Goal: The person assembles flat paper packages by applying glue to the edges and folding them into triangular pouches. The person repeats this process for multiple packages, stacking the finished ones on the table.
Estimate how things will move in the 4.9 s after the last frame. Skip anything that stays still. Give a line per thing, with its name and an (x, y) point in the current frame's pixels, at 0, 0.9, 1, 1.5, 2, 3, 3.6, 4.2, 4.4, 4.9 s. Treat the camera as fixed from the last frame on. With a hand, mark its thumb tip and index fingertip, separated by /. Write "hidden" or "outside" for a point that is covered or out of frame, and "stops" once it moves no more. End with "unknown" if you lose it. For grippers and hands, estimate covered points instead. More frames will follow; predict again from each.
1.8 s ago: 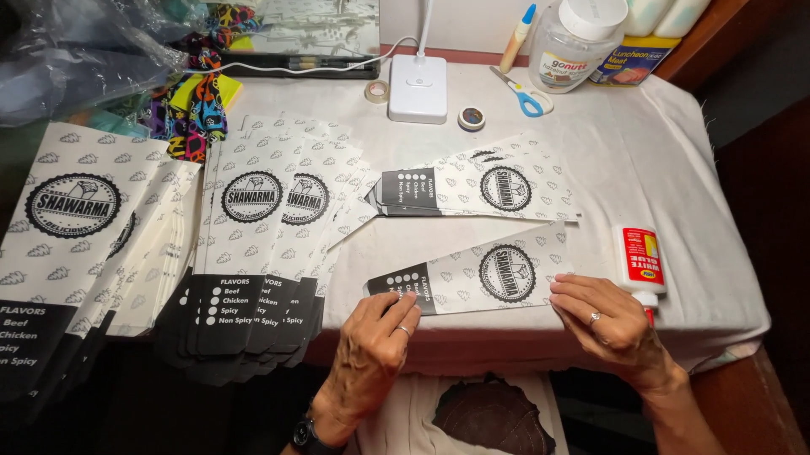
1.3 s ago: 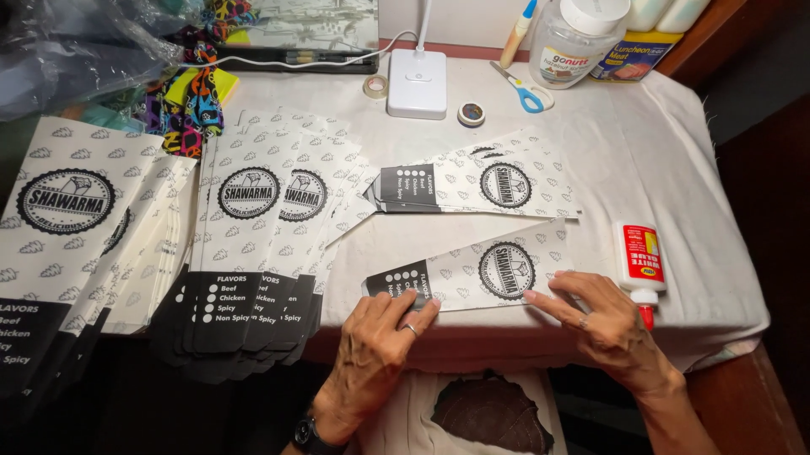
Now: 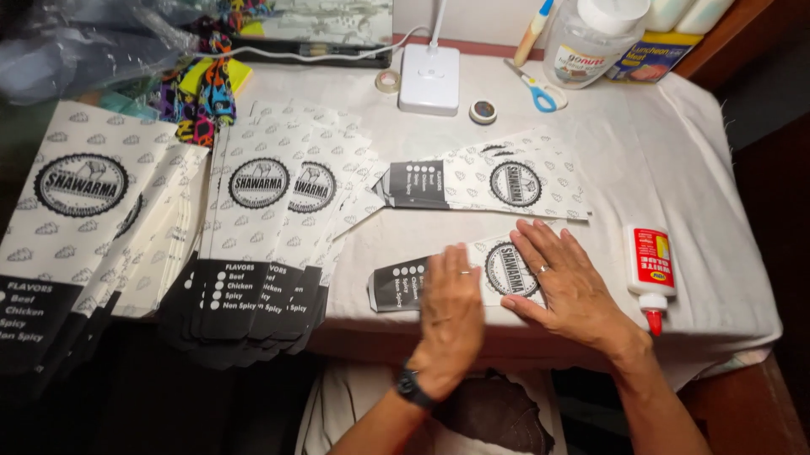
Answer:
white glue bottle with red label: (652, 265) (652, 265) (652, 265) (652, 265) (652, 265) (704, 282) (741, 295) (740, 301) (747, 303) (647, 292)
shawarma paper pouch: (475, 276) (476, 274) (474, 271) (477, 292) (268, 232) (252, 233) stops
shawarma paper pouch: (482, 185) (482, 185) (482, 185) (482, 185) (491, 210) (494, 273) (498, 272) stops
left hand: (474, 271)/(461, 248) (418, 299)/(373, 262) (423, 304)/(373, 262) (469, 324)/(470, 293) (225, 241)/(192, 217) (441, 293)/(445, 286) (470, 300)/(460, 282) (452, 296)/(460, 304) (470, 297)/(456, 306) (457, 269)/(445, 276)
right hand: (506, 301)/(513, 233) (511, 302)/(552, 231) (481, 359)/(505, 271) (581, 274)/(593, 237) (544, 235)/(526, 220) (697, 285)/(707, 277) (742, 294)/(735, 297) (745, 303)/(752, 304) (748, 304)/(747, 316) (655, 297)/(684, 289)

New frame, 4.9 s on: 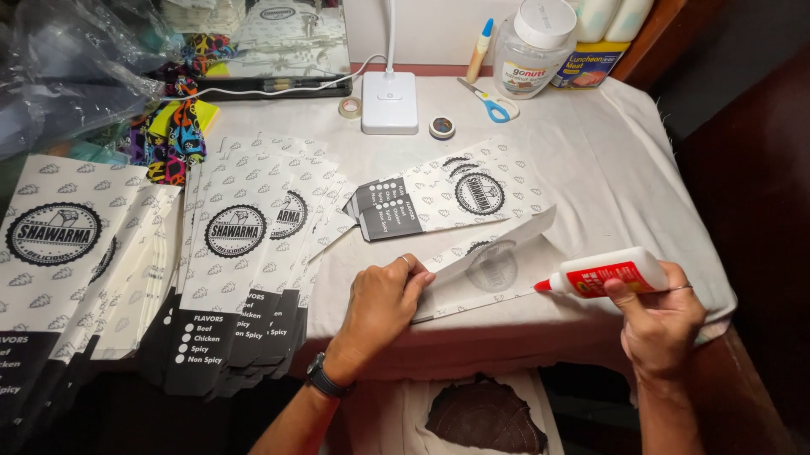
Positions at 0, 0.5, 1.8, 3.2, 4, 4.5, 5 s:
white glue bottle with red label: (606, 276) (603, 273) (619, 265) (625, 259) stops
shawarma paper pouch: (466, 269) (459, 268) (446, 263) (442, 261) stops
left hand: (429, 274)/(419, 282) (425, 264)/(417, 277) (424, 302)/(417, 292) (380, 294)/(401, 284) (387, 307)/(399, 288) (443, 264)/(440, 250) (399, 286)/(351, 257)
right hand: (615, 280)/(640, 270) (608, 277)/(635, 267) (612, 242)/(613, 232) (519, 279)/(516, 277) (469, 279)/(465, 241) (470, 283)/(468, 226) (445, 307)/(465, 223)

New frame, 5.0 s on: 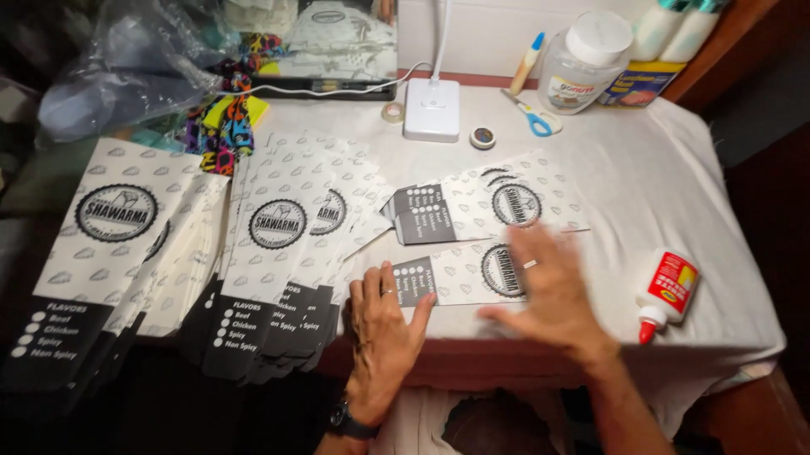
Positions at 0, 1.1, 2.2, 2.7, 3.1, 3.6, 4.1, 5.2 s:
white glue bottle with red label: (668, 287) (668, 287) (705, 294) (648, 292) (686, 285) (515, 303) (644, 270) (682, 279)
shawarma paper pouch: (475, 274) (479, 324) (302, 241) stops
shawarma paper pouch: (483, 211) (493, 202) (503, 279) (504, 277) (506, 276) (497, 269) (497, 279) (494, 294)
left hand: (433, 293)/(387, 260) (433, 338)/(460, 305) (462, 315)/(460, 305) (451, 283)/(442, 289) (450, 281)/(442, 286) (445, 271)/(445, 277) (464, 299)/(461, 295) (484, 335)/(461, 323)
right hand: (477, 318)/(505, 236) (531, 225)/(520, 210) (712, 290)/(740, 280) (650, 295)/(690, 275) (681, 283)/(719, 269) (514, 309)/(537, 280) (660, 262)/(685, 251) (579, 260)/(587, 232)

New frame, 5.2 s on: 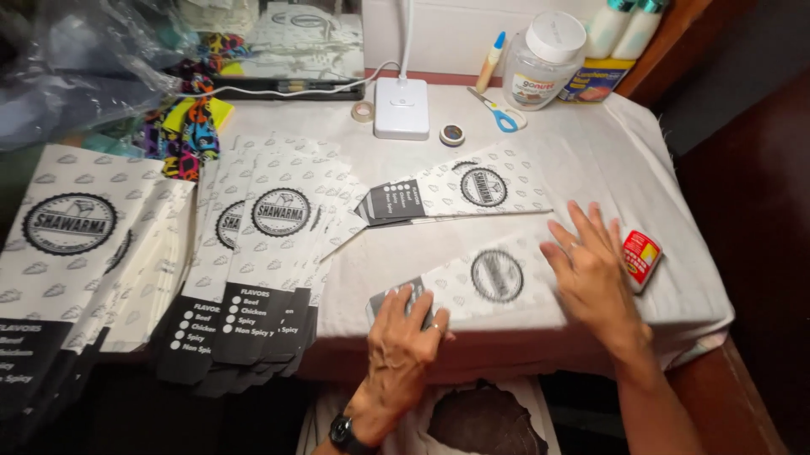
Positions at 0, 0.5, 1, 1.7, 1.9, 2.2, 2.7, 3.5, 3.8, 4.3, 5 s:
white glue bottle with red label: (638, 259) (638, 259) (628, 265) (645, 266) (659, 270) (656, 273) (622, 273) (563, 275) (475, 284) (502, 277) (639, 287)
shawarma paper pouch: (464, 286) (274, 232) (252, 241) stops
shawarma paper pouch: (453, 192) (461, 209) (467, 265) (464, 268) (463, 267) (462, 266) (464, 265) (464, 259) (465, 252) (461, 259) (462, 270)
left hand: (457, 326)/(435, 316) (234, 263)/(216, 245) (425, 284)/(434, 274) (429, 290)/(428, 298) (462, 303)/(432, 292) (463, 296)/(434, 297) (441, 276)/(430, 287) (438, 251)/(427, 259) (437, 246)/(427, 254) (432, 281)/(439, 269) (450, 337)/(444, 302)
right hand: (543, 249)/(549, 223) (519, 242)/(484, 219) (615, 265)/(667, 240) (656, 274)/(661, 261) (673, 278)/(663, 269) (665, 277)/(680, 265) (619, 278)/(649, 269) (561, 282)/(587, 267) (470, 298)/(495, 273) (508, 283)/(521, 263) (633, 274)/(632, 268)

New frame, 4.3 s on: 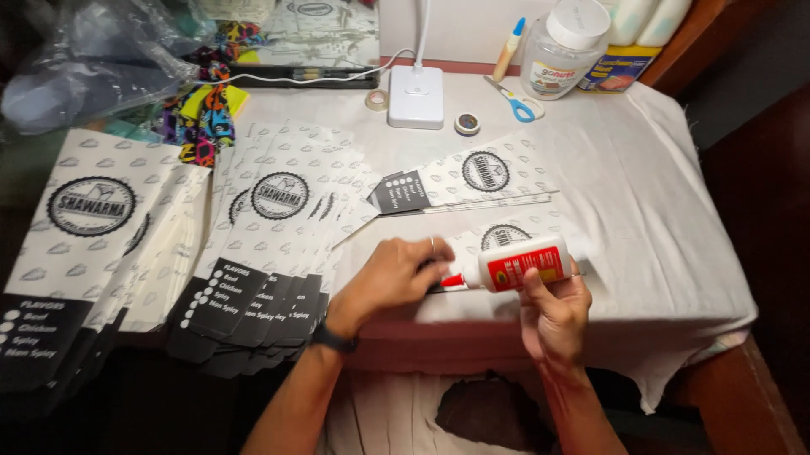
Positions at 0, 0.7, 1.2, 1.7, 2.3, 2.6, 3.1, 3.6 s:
white glue bottle with red label: (516, 267) (660, 281) (666, 261) (666, 261) (683, 264) (713, 269) (648, 282) (654, 277)
shawarma paper pouch: (475, 248) (475, 259) (451, 278) (307, 217) (295, 223) stops
shawarma paper pouch: (456, 181) (456, 181) (458, 177) (486, 263) (488, 275) (489, 270) (489, 268) (490, 258)
left hand: (445, 270)/(452, 258) (463, 326)/(457, 291) (421, 316)/(427, 302) (269, 254)/(254, 230) (466, 313)/(455, 295) (454, 301)/(442, 298) (442, 275)/(433, 277) (430, 261)/(427, 267)
right hand: (523, 273)/(537, 254) (653, 267)/(652, 262) (519, 200)/(510, 175) (546, 289)/(536, 265) (674, 269)/(694, 256) (713, 275)/(736, 264) (649, 290)/(679, 285) (650, 281)/(682, 279)

